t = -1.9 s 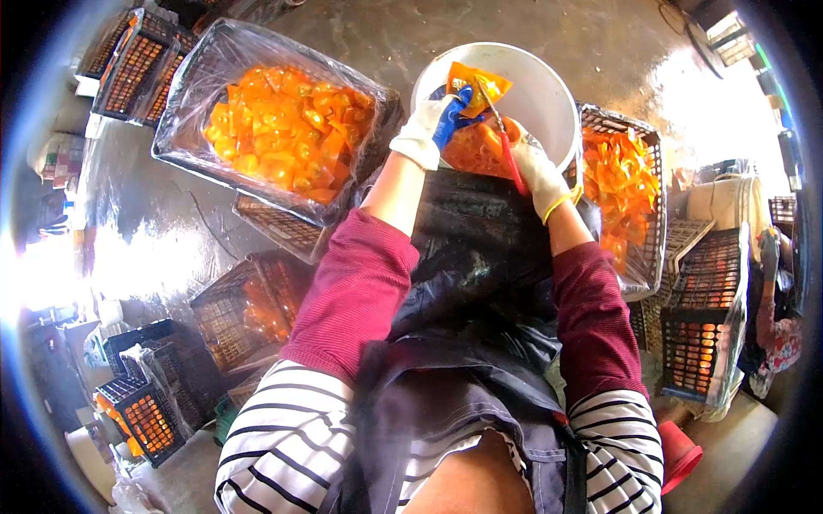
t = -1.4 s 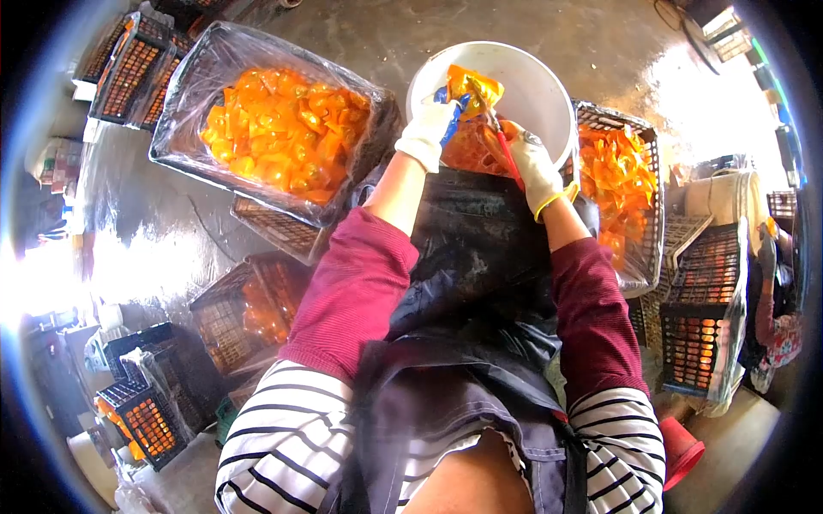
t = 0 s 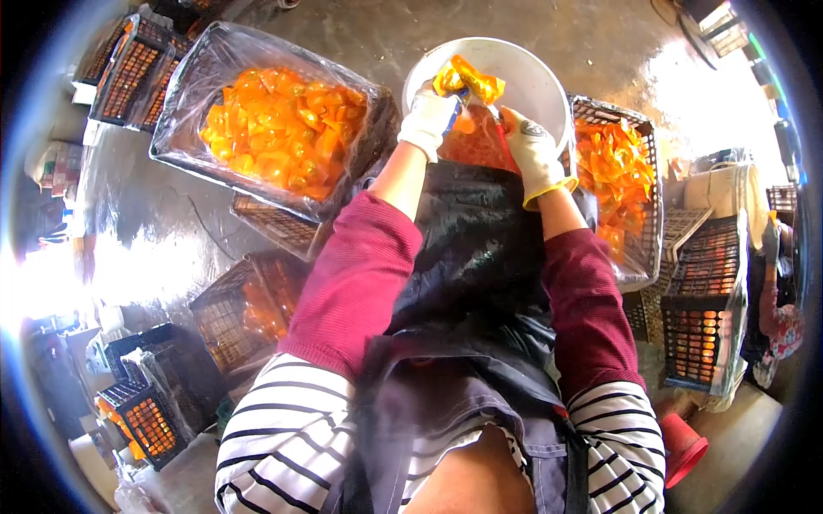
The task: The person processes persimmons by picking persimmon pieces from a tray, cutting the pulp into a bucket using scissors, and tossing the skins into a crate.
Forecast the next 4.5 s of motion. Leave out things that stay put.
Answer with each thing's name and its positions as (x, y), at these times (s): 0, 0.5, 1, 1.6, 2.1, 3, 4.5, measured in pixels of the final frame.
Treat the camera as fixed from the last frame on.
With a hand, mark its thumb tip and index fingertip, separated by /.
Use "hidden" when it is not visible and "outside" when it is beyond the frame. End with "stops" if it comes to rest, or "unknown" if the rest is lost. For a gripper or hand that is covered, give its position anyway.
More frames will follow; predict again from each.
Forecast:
red-handled scissors: (499, 128) (569, 133) (543, 113) (539, 130) (525, 130) (498, 125) (503, 118)
orange persimmon piece: hidden hidden hidden hidden (271, 130) (454, 84) (483, 74)
left hand: (463, 93)/(454, 76) (303, 107)/(292, 107) (331, 101)/(320, 93) (276, 124)/(289, 120) (249, 128)/(260, 117) (438, 61)/(443, 62) (442, 62)/(456, 58)
right hand: (502, 123)/(503, 112) (606, 112)/(576, 110) (557, 84)/(532, 77) (542, 101)/(521, 103) (521, 113)/(505, 110) (488, 127)/(488, 115) (490, 116)/(484, 121)

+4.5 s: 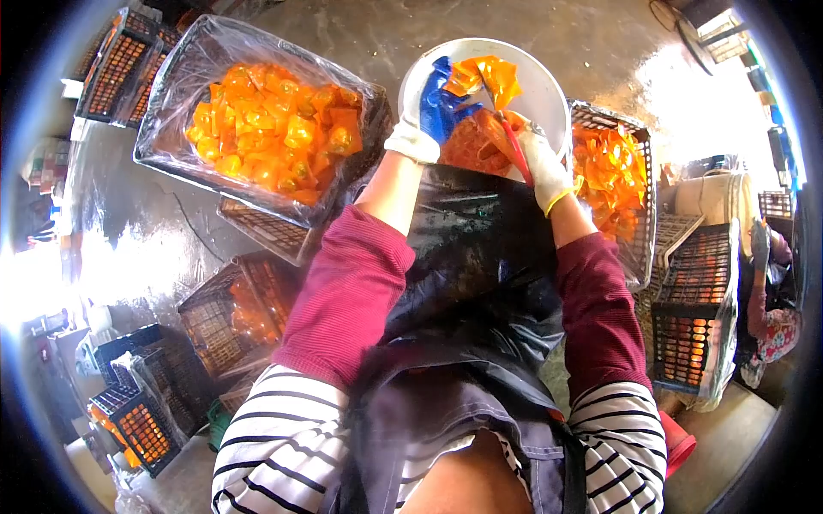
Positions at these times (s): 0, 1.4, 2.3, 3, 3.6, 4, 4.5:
red-handled scissors: (505, 127) (576, 139) (538, 133) (499, 135) (490, 133) (496, 130) (497, 128)
orange persimmon piece: (486, 80) (622, 118) hidden hidden hidden hidden hidden
orange persimmon piece: hidden hidden hidden (439, 85) (454, 90) (463, 79) (468, 90)
left hand: (444, 65)/(458, 61) (277, 115)/(271, 117) (292, 103)/(291, 104) (417, 65)/(429, 66) (432, 67)/(436, 68) (461, 81)/(454, 68) (462, 104)/(451, 88)
right hand: (493, 125)/(486, 129) (600, 112)/(568, 101) (542, 100)/(520, 96) (487, 137)/(490, 121) (479, 139)/(488, 129) (489, 131)/(494, 126) (491, 129)/(496, 120)

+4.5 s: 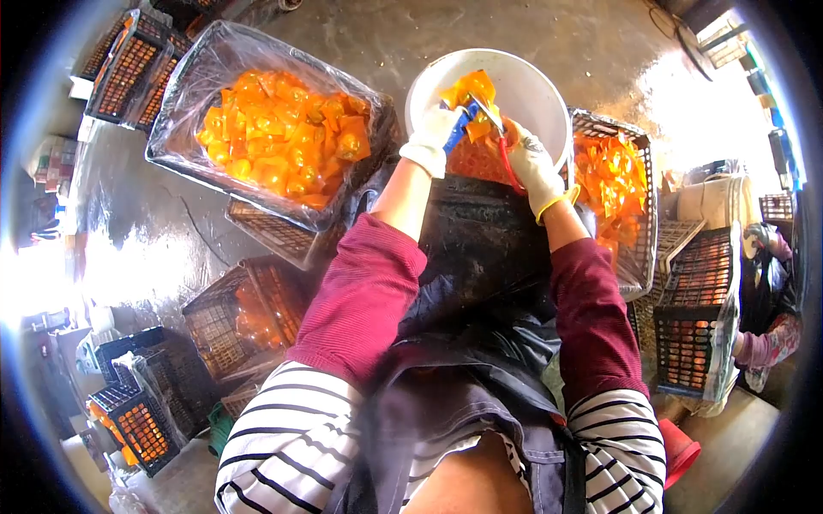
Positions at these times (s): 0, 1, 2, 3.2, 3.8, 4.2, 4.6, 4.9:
red-handled scissors: (500, 135) (506, 134) (580, 143) (492, 141) (501, 133) (499, 143) stops
orange persimmon piece: hidden hidden (357, 135) (460, 85) (478, 93) (476, 107) (471, 105) (477, 94)
left hand: (467, 112)/(456, 97) (458, 98)/(456, 97) (369, 151)/(348, 123) (434, 71)/(448, 70) (458, 109)/(456, 95) (458, 107)/(451, 106) (452, 104)/(440, 96) (464, 88)/(465, 89)
right hand: (494, 136)/(499, 127) (495, 138)/(492, 140) (606, 125)/(568, 111) (480, 144)/(483, 132) (497, 130)/(495, 125) (497, 138)/(498, 128) (495, 145)/(493, 136) (489, 142)/(485, 135)

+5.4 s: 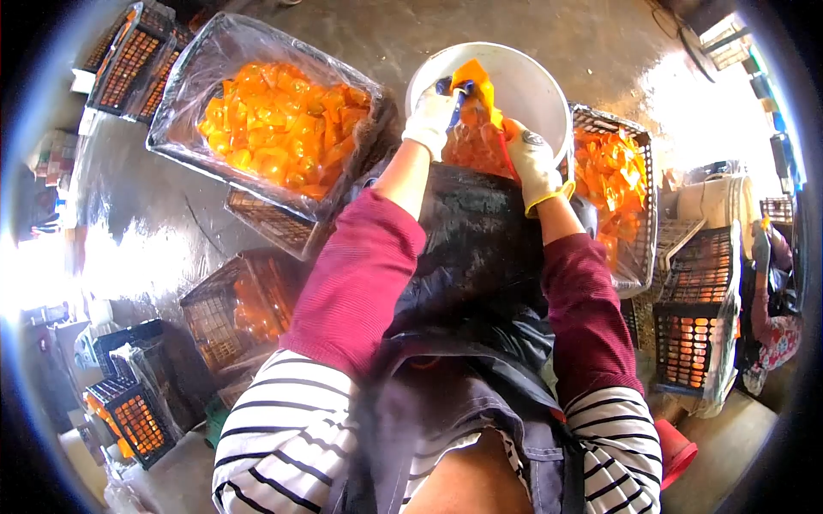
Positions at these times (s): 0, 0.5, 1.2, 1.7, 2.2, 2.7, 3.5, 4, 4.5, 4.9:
red-handled scissors: (502, 139) (552, 137) (541, 134) (493, 143) (496, 138) (495, 142) (495, 139) (494, 135) (499, 136) (572, 144)
orange persimmon piece: (475, 87) (584, 77) hidden hidden hidden hidden hidden hidden hidden hidden
orange persimmon piece: hidden hidden (326, 117) (462, 94) (469, 87) (474, 96) (477, 100) (473, 90) (479, 88) (628, 116)
left hand: (461, 87)/(454, 81) (355, 153)/(339, 132) (311, 107)/(314, 102) (452, 78)/(453, 76) (473, 100)/(469, 92) (473, 115)/(468, 104) (454, 102)/(445, 97) (463, 81)/(459, 84) (461, 83)/(459, 81) (327, 101)/(330, 97)
right hand: (508, 133)/(506, 122) (553, 106)/(535, 107) (555, 106)/(532, 106) (477, 143)/(475, 136) (480, 133)/(482, 128) (484, 139)/(486, 127) (487, 137)/(491, 130) (479, 136)/(480, 131) (491, 130)/(497, 120) (603, 121)/(572, 107)

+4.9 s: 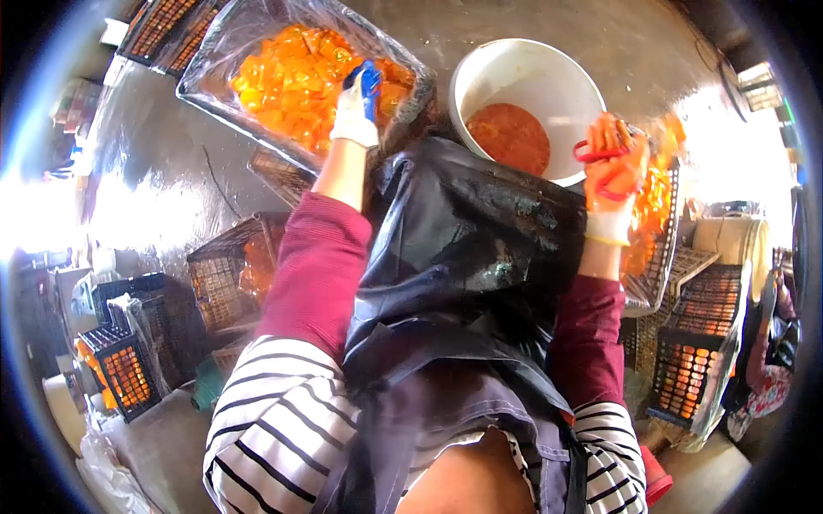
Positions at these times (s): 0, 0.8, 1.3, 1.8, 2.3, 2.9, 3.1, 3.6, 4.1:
red-handled scissors: (611, 154) (591, 144) (576, 127) (567, 142) (551, 136) (546, 121) stops
orange persimmon piece: hidden hidden hidden (353, 91) (490, 63) (522, 64) (528, 77) stops
left hand: (372, 71)/(375, 68) (404, 96)/(389, 95) (414, 102)/(401, 97) (329, 74)/(342, 68) (475, 45)/(492, 48) (517, 67)/(516, 59) (519, 91)/(514, 82) (507, 86)/(508, 89) (512, 68)/(513, 59)
right hand: (643, 137)/(616, 118) (618, 120)/(591, 110) (588, 108)/(563, 102) (572, 114)/(553, 108) (535, 135)/(537, 129) (539, 123)/(537, 117) (546, 120)/(541, 113) (536, 124)/(536, 119) (534, 124)/(534, 120)

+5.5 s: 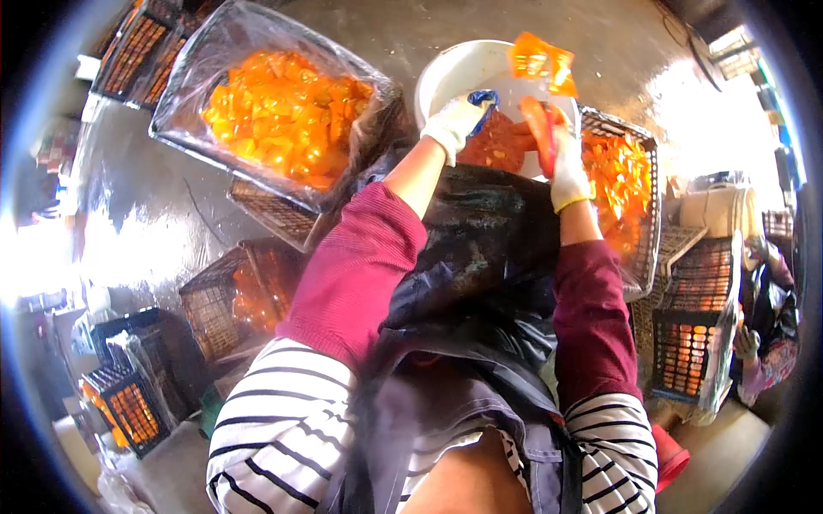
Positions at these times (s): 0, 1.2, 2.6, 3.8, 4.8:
red-handled scissors: (547, 128) (566, 121) (514, 123) (520, 137) (525, 108)
orange persimmon piece: hidden (331, 116) (496, 79) (503, 76) (528, 53)
left hand: (487, 105)/(486, 99) (327, 103)/(327, 100) (486, 96)/(481, 93) (514, 92)/(498, 77) (277, 98)/(259, 80)
right hand: (541, 112)/(537, 105) (575, 98)/(550, 93) (508, 119)/(510, 116) (497, 122)/(495, 122) (522, 72)/(506, 74)

